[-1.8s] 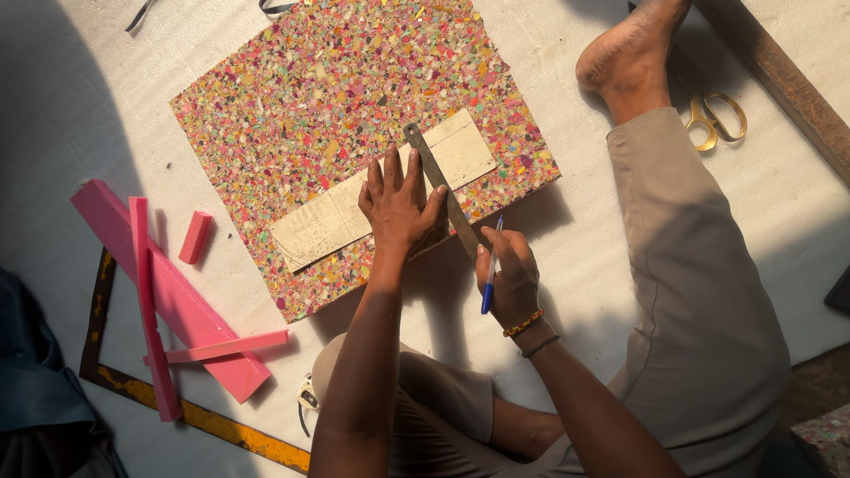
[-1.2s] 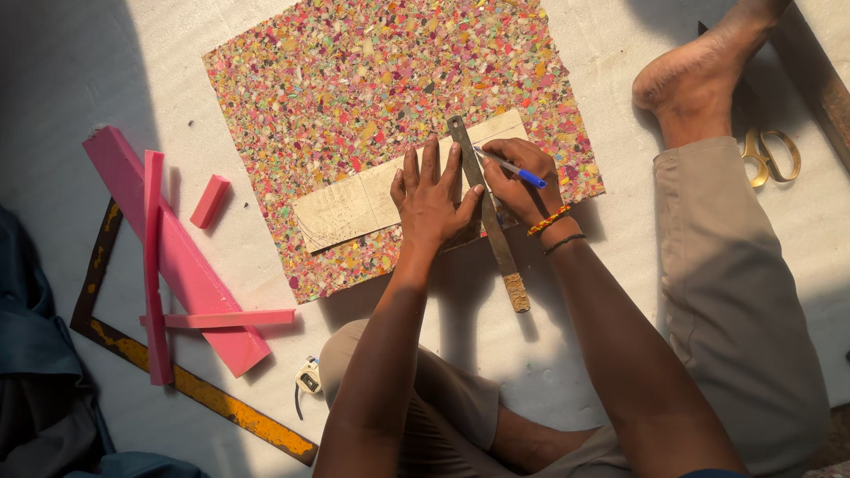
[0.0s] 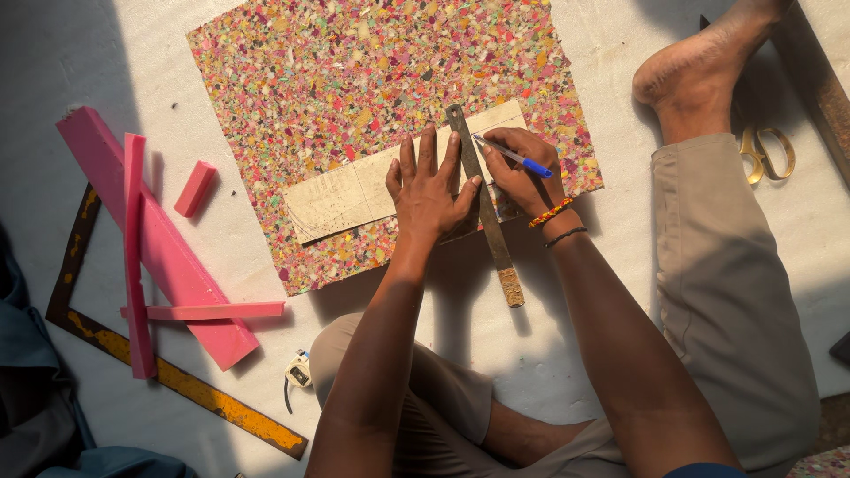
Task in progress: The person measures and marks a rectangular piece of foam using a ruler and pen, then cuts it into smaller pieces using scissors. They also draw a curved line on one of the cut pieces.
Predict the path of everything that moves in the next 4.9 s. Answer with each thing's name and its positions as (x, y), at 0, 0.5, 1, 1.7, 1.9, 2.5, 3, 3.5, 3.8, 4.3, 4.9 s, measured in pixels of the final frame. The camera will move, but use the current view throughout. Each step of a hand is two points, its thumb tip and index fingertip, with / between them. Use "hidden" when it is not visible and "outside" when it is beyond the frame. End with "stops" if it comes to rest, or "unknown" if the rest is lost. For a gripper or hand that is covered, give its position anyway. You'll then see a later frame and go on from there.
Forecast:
long cream and grey sheet strip: (401, 173) (401, 173) (401, 173) (401, 173) (401, 173) (388, 211) (391, 214) (384, 220) (383, 222) (387, 224) (367, 188)
dark flat metal ruler: (485, 204) (485, 205) (485, 204) (480, 193) (518, 187) (811, 292) (775, 241) stops
ballpoint pen with blue cap: (513, 155) (513, 157) (508, 156) (515, 279) (550, 307) (799, 406) (795, 369) (790, 348) (813, 344) stops
large brass-handled scissors: (753, 133) (753, 133) (753, 133) (753, 133) (753, 133) (753, 133) (753, 133) (753, 133) (753, 133) (795, 86) outside
left hand: (476, 181)/(455, 134) (477, 182)/(456, 136) (477, 181)/(457, 134) (477, 174)/(452, 127) (474, 180)/(439, 128) (431, 255)/(422, 197) (482, 297)/(480, 282) (482, 253)/(486, 257) (475, 269)/(479, 270) (473, 272)/(471, 268) (464, 280)/(463, 257)
right hand: (487, 148)/(489, 137) (487, 150)/(489, 137) (485, 150)/(487, 138) (499, 257)/(517, 232) (535, 262)/(550, 240) (775, 350)/(797, 340) (756, 339)/(772, 324) (777, 336)/(789, 314) (822, 216)/(837, 203) (775, 135)/(806, 116) outside

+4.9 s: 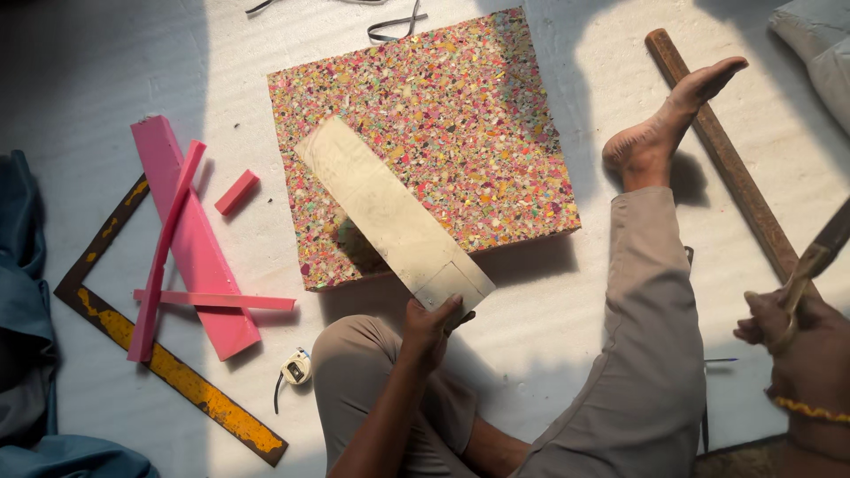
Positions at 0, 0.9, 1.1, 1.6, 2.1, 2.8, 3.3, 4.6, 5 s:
long cream and grey sheet strip: (393, 216) (415, 195) (418, 197) (432, 204) (437, 206) (439, 206) (442, 204) (403, 215) (337, 232)
large brass-handled scissors: (805, 272) (502, 402) (503, 407) (504, 410) (505, 410) (508, 408) (511, 406) (509, 409) (513, 401)
left hand: (457, 297)/(456, 284) (462, 340)/(461, 313) (462, 342)/(463, 313) (462, 343)/(464, 316) (464, 345)/(467, 319) (468, 346)/(471, 320) (470, 348)/(472, 318) (424, 292)/(434, 267) (351, 247)/(375, 234)
right hand: (742, 307)/(748, 317) (489, 459)/(490, 440) (492, 459)/(495, 441) (493, 461)/(499, 441) (495, 459)/(502, 441) (499, 453)/(505, 441) (496, 445)/(515, 451) (503, 456)/(531, 460) (511, 453)/(518, 444)

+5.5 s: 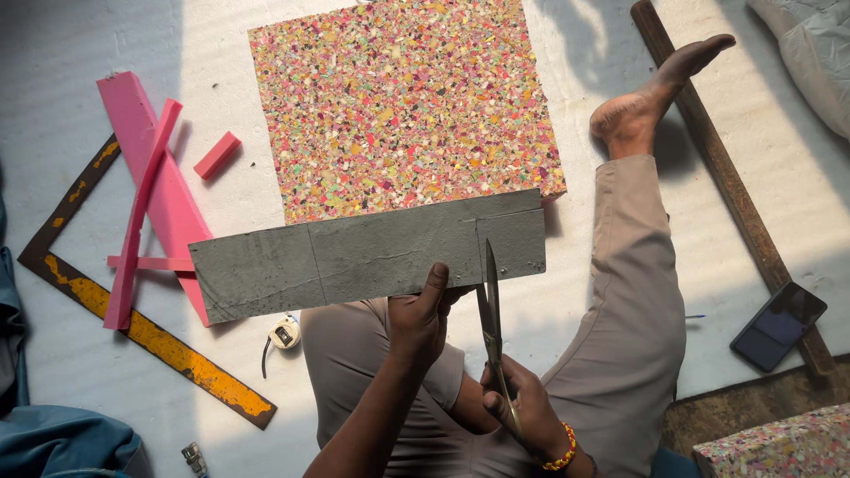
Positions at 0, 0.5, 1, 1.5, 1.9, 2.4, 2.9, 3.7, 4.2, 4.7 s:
long cream and grey sheet strip: (372, 256) (378, 259) (380, 259) (380, 261) (380, 261) (378, 265) (379, 268) (336, 269) (144, 353) (159, 356)
large brass-handled scissors: (494, 348) (493, 336) (495, 337) (499, 338) (499, 337) (498, 338) (500, 338) (492, 343) (549, 320) (711, 299)
small cream and grey square piece: hidden hidden hidden hidden hidden hidden hidden (551, 270) (551, 270) (571, 270)
left hand: (436, 267)/(444, 257) (445, 273)/(456, 264) (447, 274)/(459, 265) (449, 274)/(457, 270) (449, 275)/(459, 270) (448, 275)/(458, 275) (450, 277)/(460, 277) (415, 269)/(418, 262) (210, 386)/(198, 382) (538, 287)/(539, 247)
right hand: (484, 397)/(487, 386) (485, 389)/(485, 381) (487, 386)/(484, 377) (484, 380)/(488, 383) (481, 378)/(492, 385) (482, 374)/(494, 385) (480, 377)/(495, 388) (481, 387)/(489, 390) (526, 359)/(528, 364) (655, 319)/(654, 321)

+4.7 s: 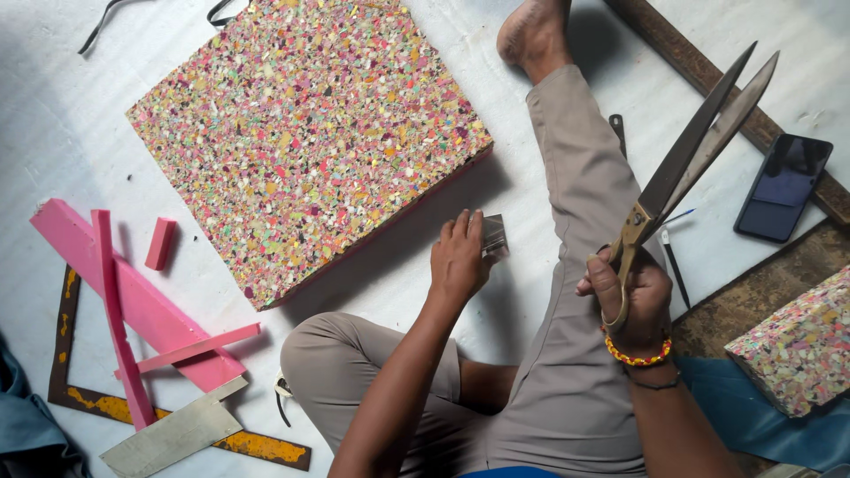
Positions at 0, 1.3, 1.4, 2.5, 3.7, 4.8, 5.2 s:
ballpoint pen with blue cap: (675, 219) (675, 219) (675, 219) (675, 219) (672, 194) (397, 169) (363, 204)
large brass-handled scissors: (641, 219) (584, 442) (560, 476) (654, 121) (613, 154) stops
small cream and grey square piece: (493, 238) outside outside (197, 284) (283, 299) (385, 216) (378, 211)
left hand: (489, 252)/(476, 212) outside/(436, 459) (470, 461)/(443, 411) (194, 295)/(201, 292) (271, 313)/(273, 320) (407, 258)/(382, 213) (409, 258)/(385, 212)
right hand: (593, 257)/(595, 258) (551, 416)/(548, 392) (553, 436)/(547, 411) (614, 164)/(646, 170) (658, 209)/(665, 201) (424, 186)/(419, 182) (402, 228)/(392, 215)

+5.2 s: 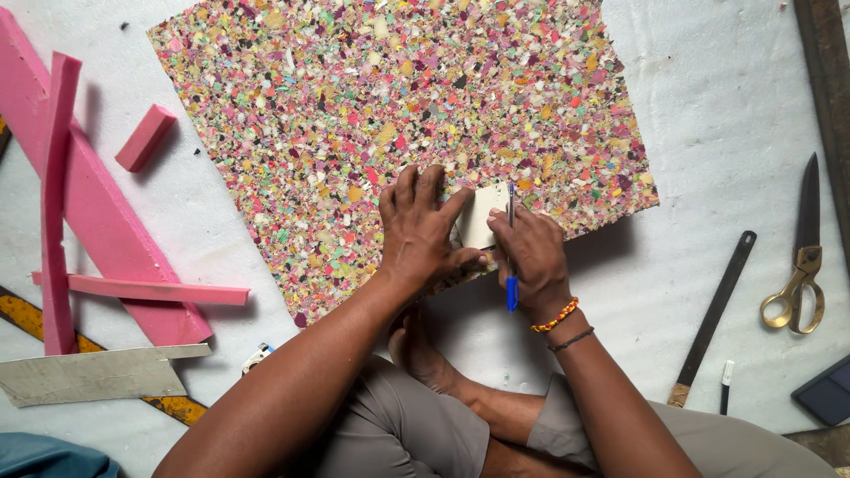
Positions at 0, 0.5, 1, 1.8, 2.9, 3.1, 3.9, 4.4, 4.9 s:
ballpoint pen with blue cap: (511, 247) (512, 249) (610, 263) (531, 235) (515, 248) stops
left hand: (479, 260)/(470, 191) (423, 219)/(426, 191) (443, 270)/(471, 239) (449, 278)/(481, 245) (449, 298)/(475, 248) stops
right hand: (498, 236)/(494, 217) (484, 241)/(493, 219) (588, 228)/(580, 207) (506, 225)/(500, 213) (493, 237)/(487, 228) (495, 232)/(492, 222) (495, 243)/(490, 235) stops

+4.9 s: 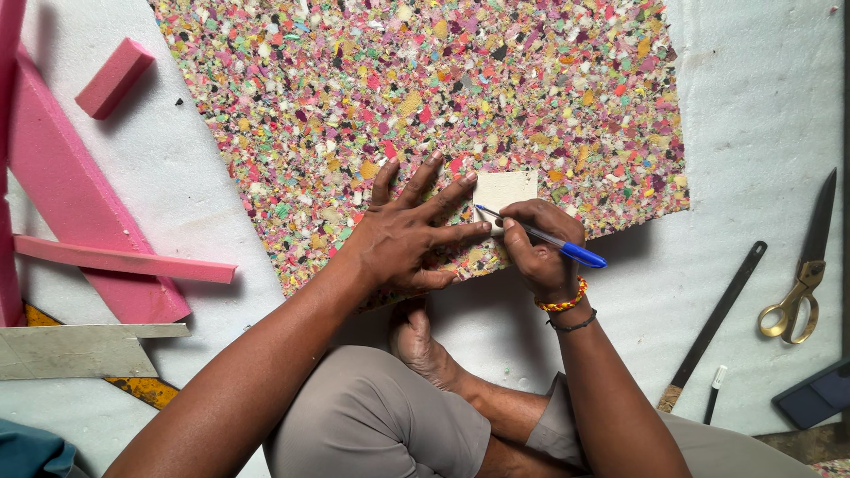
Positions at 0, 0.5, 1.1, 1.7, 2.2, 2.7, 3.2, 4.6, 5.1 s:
ballpoint pen with blue cap: (539, 236) (538, 233) (536, 229) (538, 224) (540, 218) (538, 226) (541, 223) (541, 227) (546, 222)
left hand: (454, 279)/(489, 230) (454, 276)/(487, 226) (451, 276)/(486, 223) (447, 277)/(484, 222) (449, 279)/(483, 219) (455, 275)/(485, 215) (453, 275)/(486, 217) (469, 278)/(491, 219) (473, 277)/(496, 220)
right hand: (511, 221)/(506, 213) (511, 217)/(505, 209) (510, 212)/(506, 204) (512, 204)/(507, 196) (517, 198)/(515, 188) (512, 203)/(512, 193) (516, 199)/(516, 189) (518, 203)/(519, 192) (523, 198)/(525, 187)

